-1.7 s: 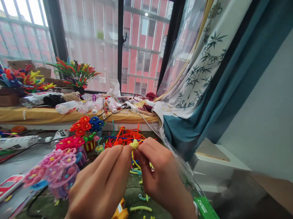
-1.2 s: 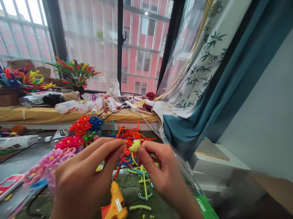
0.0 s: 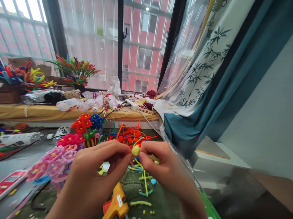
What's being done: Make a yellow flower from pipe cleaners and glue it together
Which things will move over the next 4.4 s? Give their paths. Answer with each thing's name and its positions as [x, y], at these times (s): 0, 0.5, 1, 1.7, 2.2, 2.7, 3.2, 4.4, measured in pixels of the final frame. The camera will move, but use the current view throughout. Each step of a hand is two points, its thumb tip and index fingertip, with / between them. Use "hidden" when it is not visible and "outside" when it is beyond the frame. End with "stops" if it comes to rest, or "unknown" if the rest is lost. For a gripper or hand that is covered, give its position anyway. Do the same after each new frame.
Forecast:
yellow pipe cleaner flower: [136, 150] [132, 149] [134, 146] [135, 144] [135, 145] [137, 144] [139, 142] [137, 149]
left hand: [130, 155]/[133, 163] [130, 153]/[131, 160] [131, 153]/[132, 158] [130, 152]/[135, 154] [132, 151]/[136, 155] [132, 152]/[137, 152] [127, 154]/[131, 149] [136, 153]/[135, 161]
right hand: [141, 156]/[152, 168] [135, 154]/[133, 160] [138, 151]/[136, 159] [139, 151]/[137, 158] [139, 152]/[139, 158] [139, 153]/[139, 159] [141, 149]/[141, 155] [141, 149]/[143, 161]

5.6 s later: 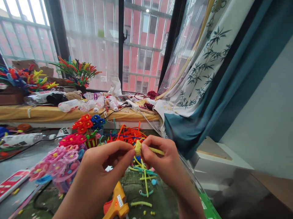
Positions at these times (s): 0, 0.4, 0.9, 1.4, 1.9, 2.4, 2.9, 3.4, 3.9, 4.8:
yellow pipe cleaner flower: [138, 148] [137, 148] [138, 144] [141, 142] [135, 144] [134, 149] [133, 148] [134, 148] [134, 145] [134, 141]
left hand: [136, 154]/[139, 159] [133, 155]/[135, 161] [135, 158]/[137, 153] [136, 152]/[138, 150] [133, 148]/[135, 150] [132, 153]/[133, 158] [131, 153]/[131, 156] [131, 154]/[132, 158] [125, 150]/[129, 158] [129, 149]/[135, 146]
right hand: [142, 148]/[143, 160] [141, 149]/[143, 160] [142, 147]/[143, 159] [143, 142]/[145, 155] [137, 147]/[136, 158] [138, 153]/[139, 163] [138, 150]/[138, 162] [139, 150]/[138, 161] [137, 150]/[137, 159] [136, 147]/[135, 156]

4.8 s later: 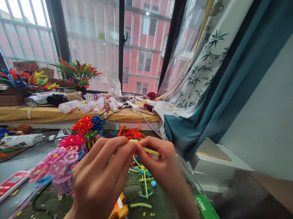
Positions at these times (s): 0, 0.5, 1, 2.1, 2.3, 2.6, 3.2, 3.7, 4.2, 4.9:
yellow pipe cleaner flower: [134, 142] [139, 144] [136, 148] [132, 152] [134, 153] [134, 152] [131, 148] [130, 143] [136, 140] [134, 145]
left hand: [129, 149]/[135, 146] [109, 143]/[103, 155] [133, 153]/[133, 159] [127, 159]/[129, 170] [131, 159]/[132, 170] [132, 158]/[132, 168] [126, 152]/[127, 163] [126, 155]/[128, 169] [129, 149]/[134, 148] [128, 146]/[130, 150]
right hand: [136, 148]/[135, 157] [142, 142]/[142, 157] [139, 148]/[142, 162] [135, 153]/[135, 163] [136, 153]/[134, 161] [136, 153]/[134, 160] [135, 152]/[133, 158] [134, 150]/[130, 154] [140, 145]/[136, 151] [139, 148]/[135, 157]

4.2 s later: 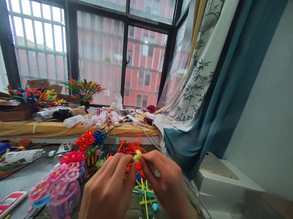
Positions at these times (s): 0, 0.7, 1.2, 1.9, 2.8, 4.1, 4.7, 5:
yellow pipe cleaner flower: [138, 156] [137, 161] [137, 163] [136, 161] [137, 161] [140, 163] [140, 181] [136, 172]
left hand: [132, 165]/[136, 164] [131, 162]/[133, 166] [132, 166]/[132, 171] [134, 167]/[135, 169] [132, 165]/[135, 169] [133, 177]/[128, 160] [140, 181]/[143, 172] [135, 173]/[135, 168]
right hand: [141, 161]/[138, 167] [141, 164]/[138, 172] [141, 165]/[138, 175] [141, 166]/[138, 176] [140, 167]/[136, 177] [140, 163]/[138, 175] [139, 181]/[133, 187] [143, 164]/[134, 168]

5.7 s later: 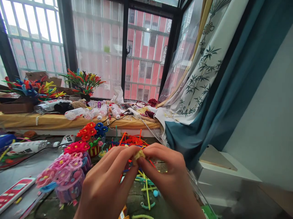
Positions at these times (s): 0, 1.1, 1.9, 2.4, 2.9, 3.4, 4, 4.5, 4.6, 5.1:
yellow pipe cleaner flower: [140, 155] [137, 158] [138, 154] [139, 157] [138, 150] [137, 154] [135, 153] [134, 148] stops
left hand: [134, 159]/[139, 152] [136, 164]/[141, 158] [137, 157]/[141, 153] [140, 164]/[144, 159] [135, 160]/[139, 161] [127, 160]/[132, 161] [127, 160]/[129, 158] [127, 159]/[130, 157] [126, 160]/[129, 157] [122, 165]/[128, 157]
right hand: [138, 159]/[132, 161] [140, 160]/[138, 159] [141, 160]/[139, 160] [142, 159]/[141, 151] [136, 157]/[135, 156] [135, 163]/[137, 168] [136, 159]/[135, 169] [135, 156]/[131, 166] [135, 156]/[133, 167] [134, 158]/[134, 171]

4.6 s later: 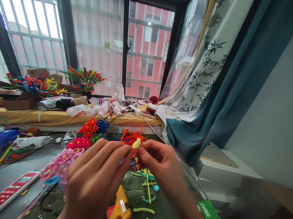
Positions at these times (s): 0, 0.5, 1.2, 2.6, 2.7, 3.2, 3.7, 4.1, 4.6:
left hand: [128, 154]/[131, 152] [124, 159]/[129, 151] [124, 153]/[130, 150] [122, 158]/[132, 152] [125, 155]/[132, 149] [127, 157]/[134, 155] [126, 159]/[140, 156] [119, 165]/[127, 154] [118, 161]/[126, 149]
right hand: [136, 151]/[135, 162] [135, 153]/[136, 166] [137, 148]/[132, 153] [138, 148]/[134, 152] [139, 149]/[133, 154] [139, 151]/[134, 159] [139, 150]/[136, 158] [137, 150]/[132, 158] [133, 152]/[131, 165]

